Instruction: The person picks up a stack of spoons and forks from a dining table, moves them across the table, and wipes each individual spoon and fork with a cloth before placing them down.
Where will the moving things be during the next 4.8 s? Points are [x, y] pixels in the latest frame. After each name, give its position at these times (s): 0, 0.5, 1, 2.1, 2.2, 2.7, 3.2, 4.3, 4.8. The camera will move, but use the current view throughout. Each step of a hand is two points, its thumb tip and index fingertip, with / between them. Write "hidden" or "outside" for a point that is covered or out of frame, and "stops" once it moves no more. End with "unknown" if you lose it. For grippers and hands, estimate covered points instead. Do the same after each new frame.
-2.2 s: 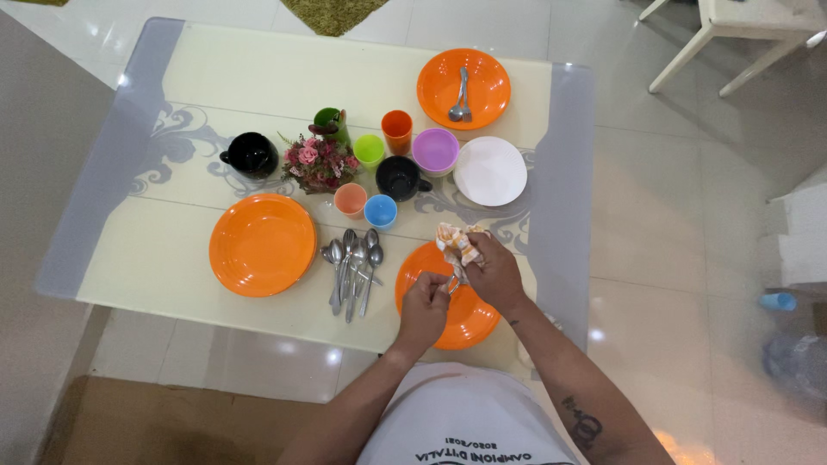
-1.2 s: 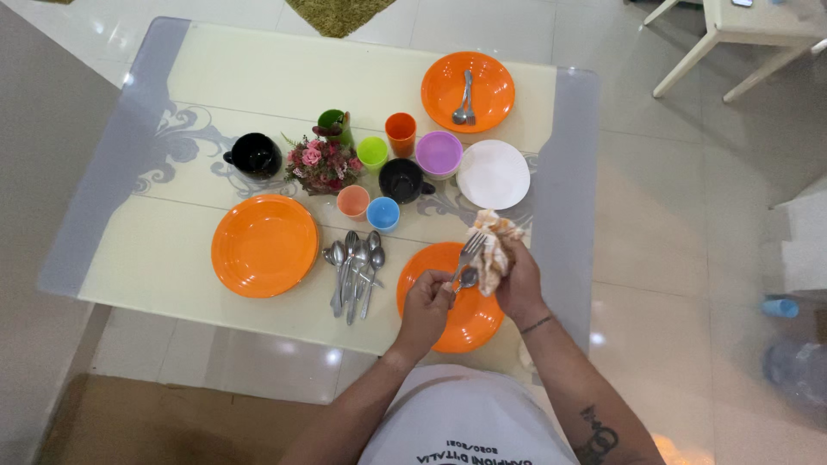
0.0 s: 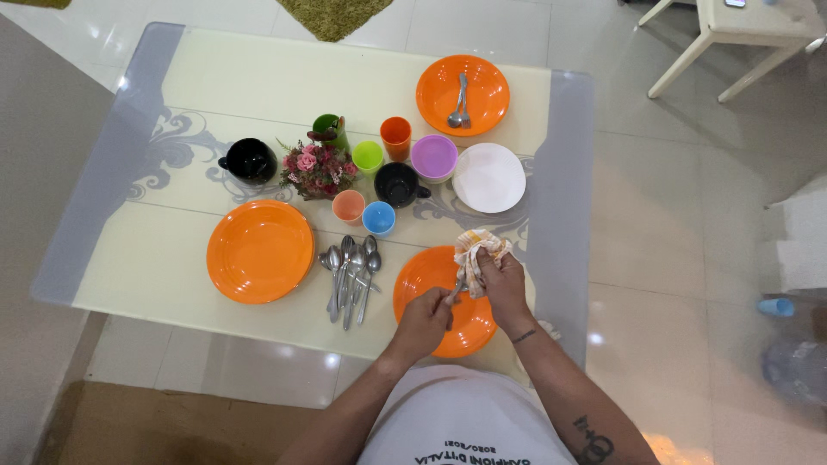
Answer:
white and orange checked cloth: [479, 256] [481, 250] [472, 257] [495, 239] [516, 227] [447, 278] [448, 288] [429, 296] [439, 303]
metal fork: [456, 291] [455, 288] [452, 291] [453, 283] [442, 281] [460, 257] [447, 283] [419, 265] [427, 272]
left hand: [451, 298]/[456, 303] [447, 296]/[453, 302] [444, 299]/[449, 306] [435, 308]/[440, 315] [429, 308]/[435, 315] [445, 298]/[451, 292] [441, 258]/[440, 252] [404, 237]/[403, 235] [411, 245]/[413, 245]
right hand: [483, 249]/[472, 251] [479, 246]/[473, 247] [473, 252]/[467, 254] [498, 232]/[491, 228] [524, 221]/[515, 217] [456, 270]/[445, 274] [443, 284]/[438, 289] [428, 291]/[419, 295] [434, 295]/[427, 303]

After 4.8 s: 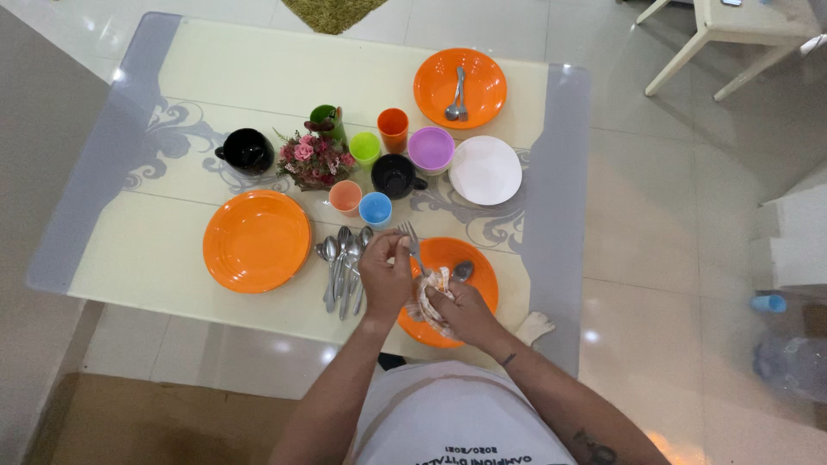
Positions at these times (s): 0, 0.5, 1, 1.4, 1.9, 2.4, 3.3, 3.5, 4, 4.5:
white and orange checked cloth: [434, 297] [456, 323] [498, 310] [501, 316] [487, 325] [496, 316] [498, 316] [498, 317] [491, 280] [510, 274]
metal fork: [421, 266] [419, 266] [438, 290] [440, 294] [439, 287] [436, 283] [440, 284] [440, 284] [449, 302] [449, 302]
left hand: [405, 239]/[407, 240] [398, 234]/[401, 236] [424, 263]/[425, 264] [427, 268]/[426, 270] [427, 268]/[423, 267] [430, 274]/[417, 271] [432, 308]/[424, 306] [431, 310]/[424, 307] [417, 297]/[409, 290] [376, 287]/[354, 275]
right hand: [428, 290]/[422, 298] [458, 322]/[452, 325] [502, 301]/[492, 304] [504, 310]/[496, 302] [474, 312]/[490, 334] [452, 303]/[454, 303] [452, 308]/[459, 305] [453, 307]/[459, 305] [486, 275]/[496, 275] [507, 263]/[517, 269]

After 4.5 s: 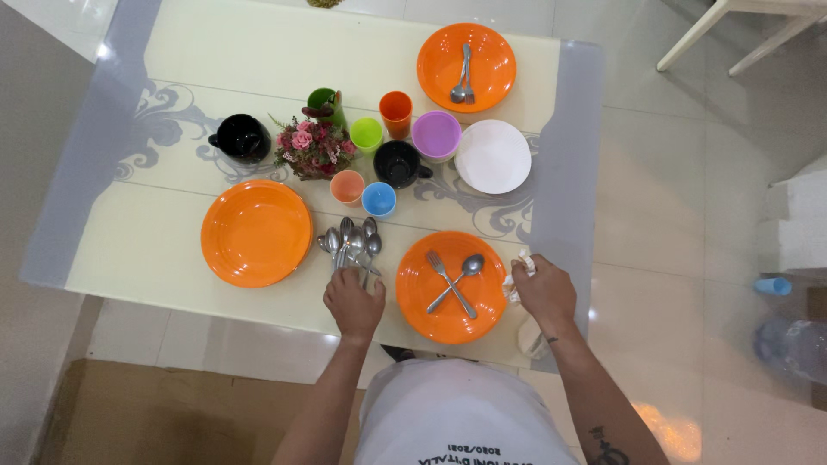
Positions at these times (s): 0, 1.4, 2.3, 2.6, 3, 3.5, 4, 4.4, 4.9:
white and orange checked cloth: [518, 275] [497, 348] [539, 429] [465, 441] [344, 446] [296, 420] [288, 348] [288, 320] [293, 303]
stack of orange plates: [256, 232] [256, 232] [256, 232] [256, 232] [256, 232] [256, 232] [256, 232] [256, 257] [244, 251]
left hand: [379, 282]/[356, 271] [487, 363]/[497, 335] [529, 433]/[532, 405] [452, 447]/[451, 420] [329, 464]/[319, 434] [285, 456]/[275, 409] [237, 359]/[220, 341] [225, 298]/[209, 294] [210, 279]/[213, 281]
right hand: [516, 264]/[525, 269] [503, 363]/[499, 338] [545, 422]/[530, 405] [469, 432]/[456, 418] [360, 429]/[350, 410] [303, 408]/[295, 392] [291, 339]/[282, 327] [290, 312]/[286, 302] [294, 292]/[292, 282]

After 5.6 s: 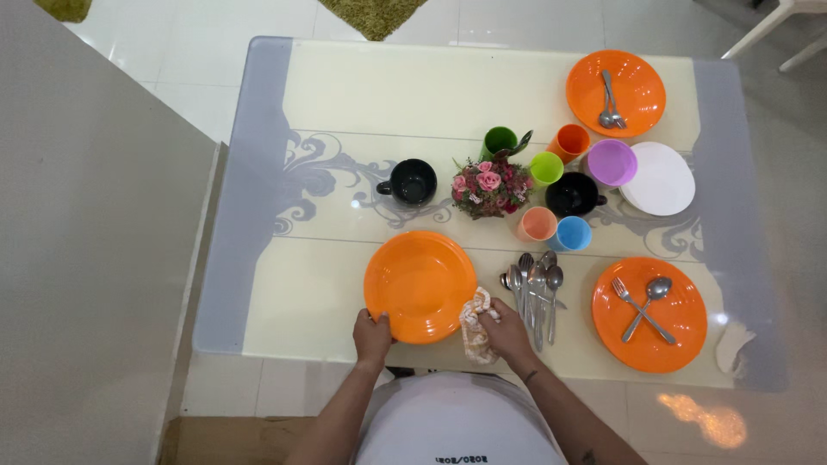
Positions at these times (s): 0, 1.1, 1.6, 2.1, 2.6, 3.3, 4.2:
white and orange checked cloth: [476, 324] [427, 347] [436, 346] [441, 325] [435, 308] [438, 301] [457, 277]
stack of orange plates: [420, 287] [327, 233] [323, 201] stops
metal spoon: hidden hidden hidden [512, 283] [512, 283] [514, 277] [488, 295]
left hand: [385, 310]/[383, 313] [308, 263]/[304, 263] [308, 235]/[299, 233] [395, 293]/[388, 286] [431, 294]/[431, 283] [428, 289]/[432, 279] [473, 293]/[469, 272]
right hand: [480, 313]/[477, 306] [430, 334]/[432, 325] [441, 333]/[446, 325] [452, 311]/[453, 305] [492, 301]/[495, 293] [505, 297]/[510, 303] [477, 303]/[478, 299]

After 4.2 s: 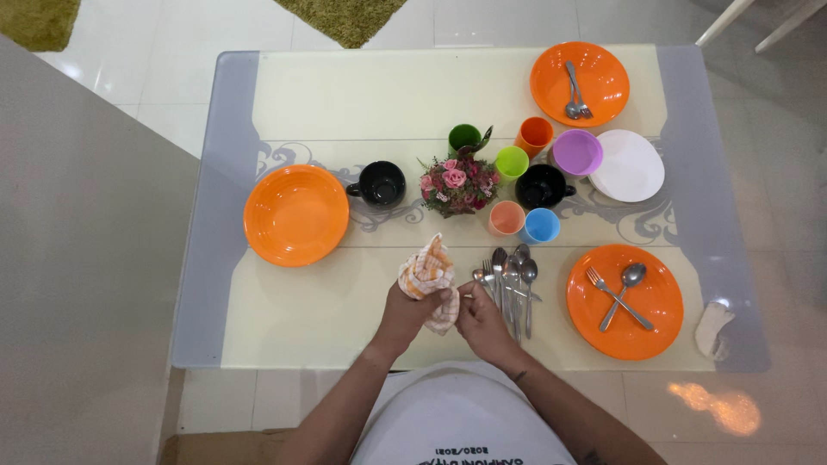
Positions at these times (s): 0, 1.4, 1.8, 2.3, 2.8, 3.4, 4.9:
white and orange checked cloth: [429, 279] [415, 272] [423, 280] [420, 274] [425, 279] [426, 278] [410, 274]
metal spoon: [460, 294] [446, 285] [452, 293] [450, 287] [454, 294] [454, 293] [443, 300]
left hand: [445, 294]/[441, 273] [424, 275]/[424, 263] [434, 281]/[434, 265] [429, 278]/[429, 264] [438, 279]/[437, 266] [439, 282]/[437, 267] [420, 275]/[423, 259]

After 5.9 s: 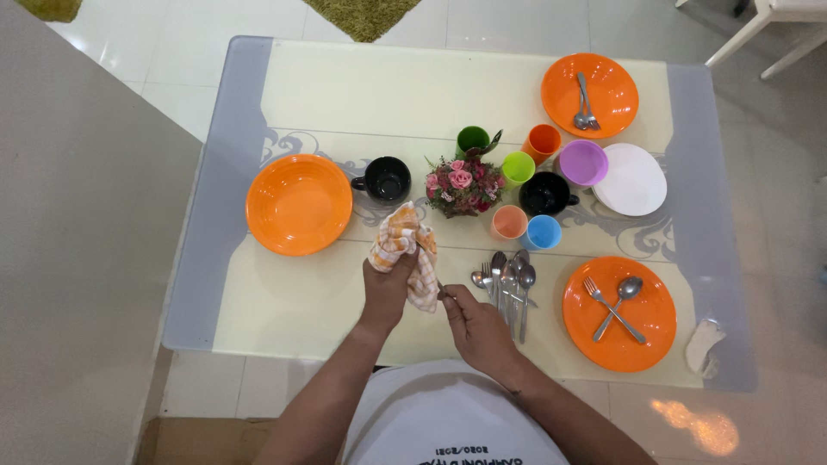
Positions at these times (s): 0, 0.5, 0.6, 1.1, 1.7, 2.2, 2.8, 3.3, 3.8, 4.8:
metal spoon: [439, 287] [439, 291] [445, 295] [429, 275] [450, 257] [436, 273] [436, 277] [435, 271] [436, 277] [436, 278]
left hand: [414, 248]/[418, 240] [412, 248]/[418, 239] [420, 254]/[424, 242] [399, 255]/[401, 239] [395, 254]/[400, 230] [417, 264]/[420, 246] [402, 252]/[408, 235] [416, 263]/[418, 244] [406, 251]/[410, 237] [407, 253]/[411, 239]
right hand: [445, 302]/[443, 294] [444, 304]/[439, 297] [444, 305]/[442, 294] [450, 308]/[445, 302] [470, 290]/[459, 296] [451, 301]/[447, 294] [458, 304]/[453, 302] [449, 299]/[445, 295] [454, 304]/[451, 301] [454, 307]/[450, 302]

